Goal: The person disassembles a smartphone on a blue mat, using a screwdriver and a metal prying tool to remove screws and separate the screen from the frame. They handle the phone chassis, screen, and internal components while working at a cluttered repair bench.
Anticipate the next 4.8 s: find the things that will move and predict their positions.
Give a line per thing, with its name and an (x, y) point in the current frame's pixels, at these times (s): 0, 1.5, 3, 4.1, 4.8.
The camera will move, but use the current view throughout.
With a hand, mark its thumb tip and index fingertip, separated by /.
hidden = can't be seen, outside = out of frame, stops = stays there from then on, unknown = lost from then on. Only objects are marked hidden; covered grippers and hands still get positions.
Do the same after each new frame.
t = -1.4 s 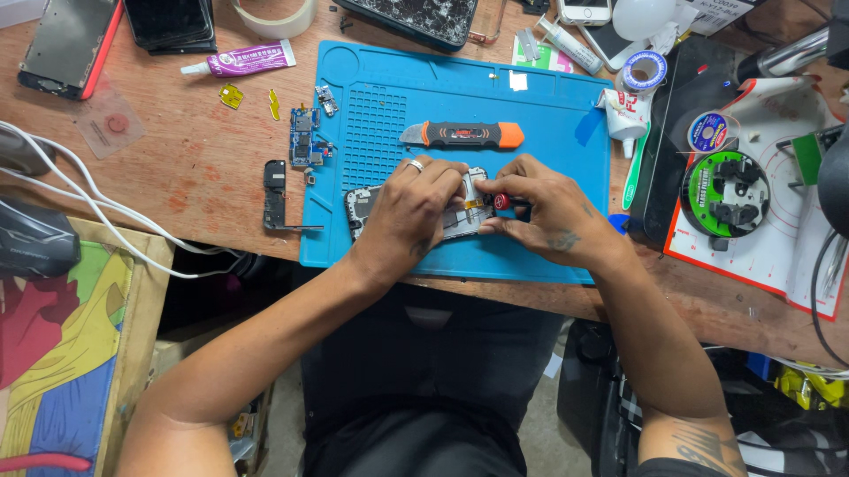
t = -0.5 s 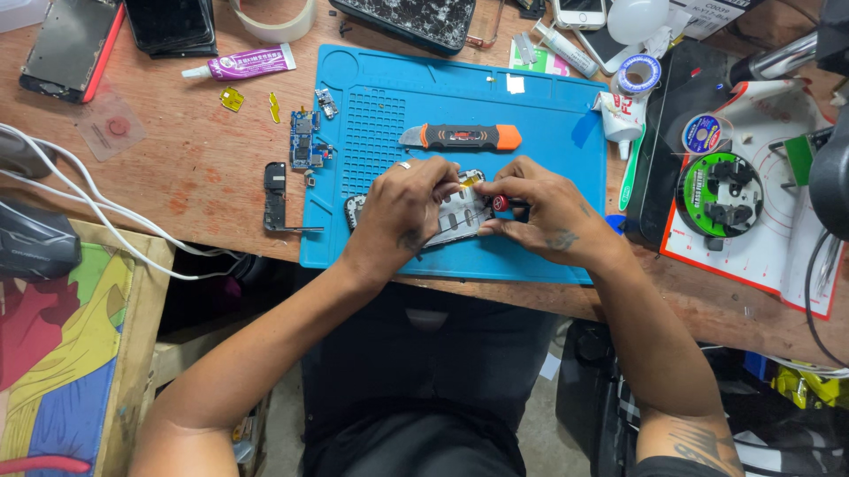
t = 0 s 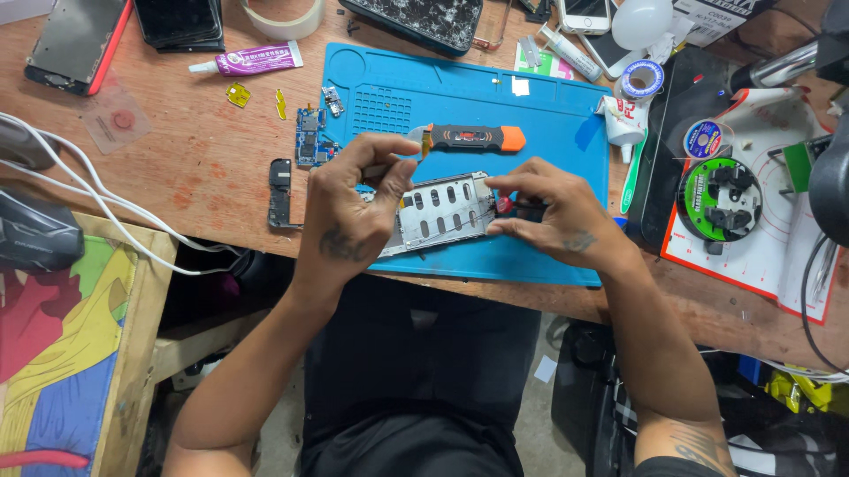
slotted metal phone chassis: (427, 215) (425, 216) (425, 216) (423, 214) (452, 218)
red-capped precision screwdriver: (509, 207) (529, 190) (525, 202) (551, 156) (581, 151)
orange flex cable with thin wire: (424, 142) (419, 197) (215, 175) stops
left hand: (414, 162)/(415, 152) (419, 204)/(416, 194) (214, 139)/(210, 142) (404, 263)/(387, 188) (437, 263)/(438, 190)
right hand: (491, 233)/(486, 184) (500, 189)/(509, 186) (492, 197)/(504, 188) (548, 167)/(546, 142) (476, 265)/(487, 167)

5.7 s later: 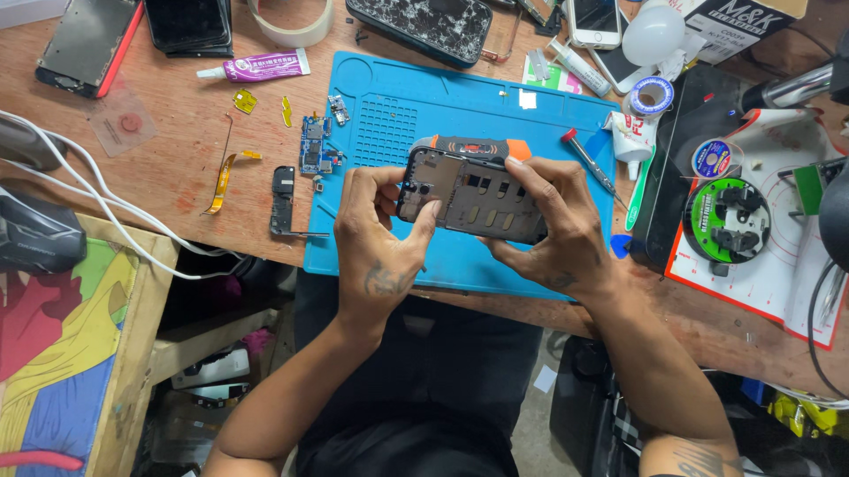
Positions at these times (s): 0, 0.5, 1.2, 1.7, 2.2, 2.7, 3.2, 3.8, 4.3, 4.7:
slotted metal phone chassis: (471, 195) (469, 195) (482, 212) (491, 226) (491, 230) (491, 225) (498, 212) stops
cracked phone screen panel: hidden hidden (479, 212) (490, 226) (490, 230) (490, 225) (498, 212) stops
left hand: (438, 203)/(411, 178) (438, 199)/(413, 178) (411, 156)/(433, 157) (425, 166)/(440, 201) (427, 164)/(451, 176) (418, 157)/(456, 172) (433, 178)/(451, 202) (452, 208)/(460, 176) (452, 206)/(459, 175) (449, 213)/(461, 174)
right hand: (484, 239)/(508, 164) (482, 238)/(507, 165) (533, 234)/(472, 215) (529, 193)/(464, 189) (529, 186)/(459, 206) (531, 180)/(459, 199) (544, 171)/(468, 187) (539, 164)/(475, 174) (536, 168)/(476, 178) (537, 171)/(475, 181)

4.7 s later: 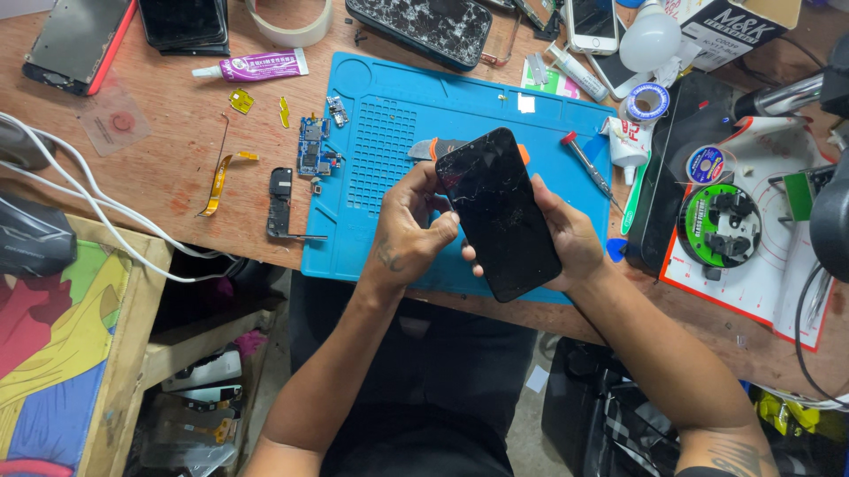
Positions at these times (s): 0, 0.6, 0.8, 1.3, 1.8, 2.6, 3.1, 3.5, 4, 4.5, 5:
slotted metal phone chassis: (499, 215) (493, 235) (479, 226) (460, 211) (459, 212) (480, 198) (468, 191) (471, 193) (469, 197) stops
cracked phone screen panel: (499, 215) (493, 235) (480, 224) (470, 204) (463, 197) (481, 194) (471, 187) (474, 190) (473, 191) stops
left hand: (454, 218)/(466, 179) (456, 245)/(477, 136) (442, 233)/(453, 133) (446, 205)/(434, 135) (444, 212)/(434, 137) (479, 212)/(410, 125) (500, 211)/(416, 130) (499, 213)/(421, 127) (495, 216)/(424, 124) (490, 206)/(423, 125) (491, 206)/(426, 125)
right hand: (543, 177)/(480, 185) (526, 186)/(472, 199) (523, 179)/(484, 180) (499, 243)/(506, 191) (496, 242)/(491, 197) (511, 226)/(497, 190) (509, 221)/(491, 190) (510, 224)/(490, 193) (506, 232)/(489, 192) (558, 205)/(515, 199) (516, 260)/(498, 210)

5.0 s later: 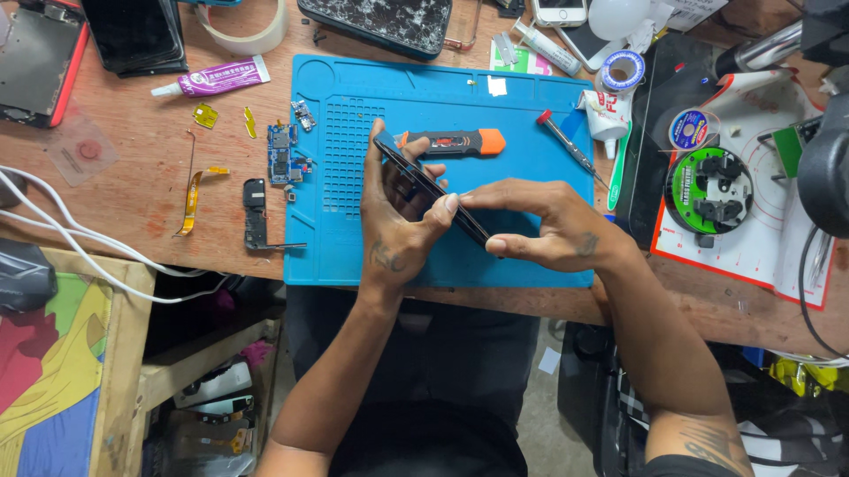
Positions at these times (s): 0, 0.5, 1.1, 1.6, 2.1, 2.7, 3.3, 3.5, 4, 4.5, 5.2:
slotted metal phone chassis: (435, 193) (433, 193) (428, 193) (427, 202) (423, 209) (409, 226) (394, 214) (395, 218) (398, 220) (396, 209) (416, 214)
cracked phone screen panel: (439, 189) (437, 187) (439, 188) (455, 165) (464, 155) (466, 183) (472, 166) (496, 147) (530, 131) (768, 374) (583, 367)
left hand: (455, 198)/(383, 122) (449, 198)/(382, 121) (447, 203)/(382, 122) (438, 213)/(383, 119) (416, 229)/(384, 120) (389, 206)/(390, 130) (369, 203)/(380, 136) (361, 195)/(376, 134) (325, 187)/(386, 143) (342, 181)/(403, 136) (399, 190)/(408, 154)
right hand: (488, 250)/(467, 200) (491, 242)/(468, 203) (488, 242)/(466, 200) (512, 210)/(492, 176) (524, 187)/(520, 134) (482, 206)/(477, 162) (489, 184)/(487, 153) (508, 170)/(509, 136) (546, 149)/(553, 118) (788, 390)/(789, 368) (577, 372)/(575, 344)

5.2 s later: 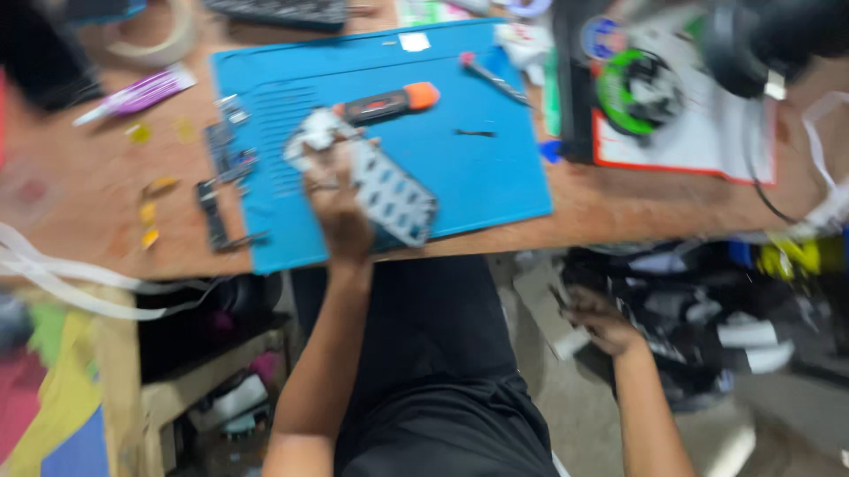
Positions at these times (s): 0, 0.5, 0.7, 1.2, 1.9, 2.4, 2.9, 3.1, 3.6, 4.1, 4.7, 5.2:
slotted metal phone chassis: (369, 182) (346, 187) (287, 163) (351, 161) (351, 161) (351, 161) (351, 161) (351, 161) (351, 161) (374, 176) (397, 182) (398, 180)
cracked phone screen panel: (568, 307) (420, 228) (300, 173) (273, 178) (232, 435) hidden hidden hidden hidden hidden hidden hidden
left hand: (337, 148)/(341, 116) (305, 176)/(259, 168) (277, 195)/(232, 182) (232, 229)/(229, 202) (224, 461)/(206, 448) (197, 457)/outside (202, 433)/(202, 445) (244, 391)/(235, 388) (300, 131)/(279, 101) (300, 119)/(286, 103) (302, 163)/(291, 150) (303, 180)/(298, 156)
right hand: (563, 313)/(557, 288) (454, 247)/(440, 221) (335, 190)/(319, 161) (315, 181)/(296, 159) (318, 217)/(305, 211) (347, 192)/(337, 187) (407, 95)/(401, 84) (421, 58)/(419, 43) (515, 4)/outside (474, 55)/(476, 39) (464, 145)/(472, 122) (465, 135)/(473, 124)

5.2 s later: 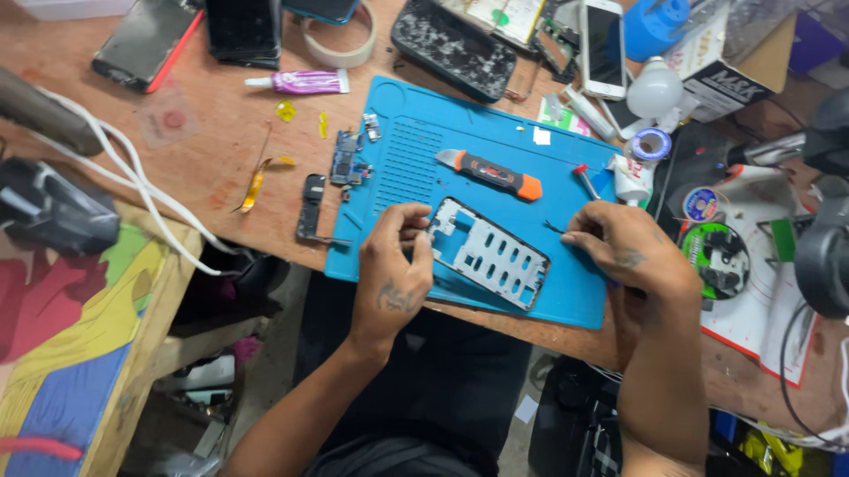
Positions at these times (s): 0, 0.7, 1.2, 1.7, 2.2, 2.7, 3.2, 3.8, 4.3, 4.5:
slotted metal phone chassis: (488, 254) (480, 251) (478, 252) (484, 250) (473, 253) (458, 263) (460, 269) (457, 251) (457, 247) (462, 252)
thin metal prying tool: hidden hidden hidden hidden (831, 382) (592, 269) (519, 255) (597, 242) (732, 425) (722, 426)
small black strip: (553, 228) (531, 204) (546, 210) stops
left hand: (425, 232)/(428, 211) (481, 293)/(475, 221) (496, 297)/(488, 225) (487, 299)/(488, 223) (472, 296)/(463, 223) (477, 309)/(458, 205) (484, 316)/(428, 207) (470, 297)/(425, 196) (478, 292)/(425, 191) (486, 297)/(417, 183)
right hand: (564, 240)/(573, 232) (550, 211)/(560, 207) (621, 295)/(622, 285) (814, 351)/(825, 357) (811, 419)/(820, 424) (568, 261)/(561, 251) (522, 261)/(525, 253) (562, 258)/(567, 262) (687, 428)/(694, 429) (693, 442)/(704, 445)

